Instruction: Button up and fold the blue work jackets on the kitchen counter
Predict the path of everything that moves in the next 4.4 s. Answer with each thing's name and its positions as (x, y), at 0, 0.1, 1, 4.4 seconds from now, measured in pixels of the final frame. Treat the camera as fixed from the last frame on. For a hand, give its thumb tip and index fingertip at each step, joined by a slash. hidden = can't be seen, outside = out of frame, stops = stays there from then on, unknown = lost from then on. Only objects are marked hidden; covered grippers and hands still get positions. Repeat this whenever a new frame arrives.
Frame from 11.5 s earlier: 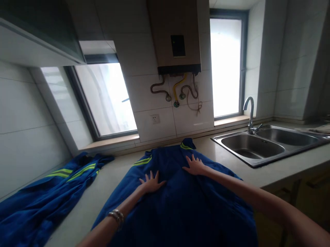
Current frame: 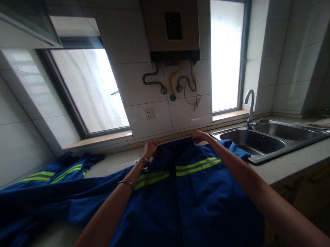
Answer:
blue work jacket with yellow stripes: (178, 206) (178, 205) (178, 204) (187, 207)
left hand: (159, 147)/(160, 147) (158, 144)/(160, 145) (165, 173)/(159, 163) (179, 225)/(179, 230)

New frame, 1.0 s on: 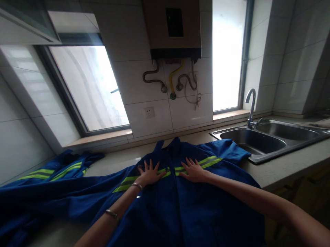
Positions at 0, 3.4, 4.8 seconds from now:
blue work jacket with yellow stripes: (178, 202) (187, 206) (183, 199)
left hand: (165, 172)/(159, 162) (179, 224)/(179, 229) (191, 177)/(188, 170)
right hand: (181, 174)/(182, 162) (195, 187)/(193, 188) (178, 142)/(178, 143)

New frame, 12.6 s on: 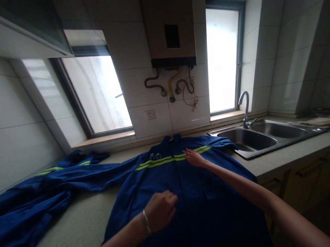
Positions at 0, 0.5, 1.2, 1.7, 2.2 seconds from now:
blue work jacket with yellow stripes: (181, 191) (178, 185) (178, 184) (179, 185) (178, 181)
left hand: (172, 211)/(175, 210) (141, 160)/(139, 156) (156, 147)/(155, 150) unknown
right hand: (185, 157)/(183, 151) (185, 139)/(183, 137) unknown

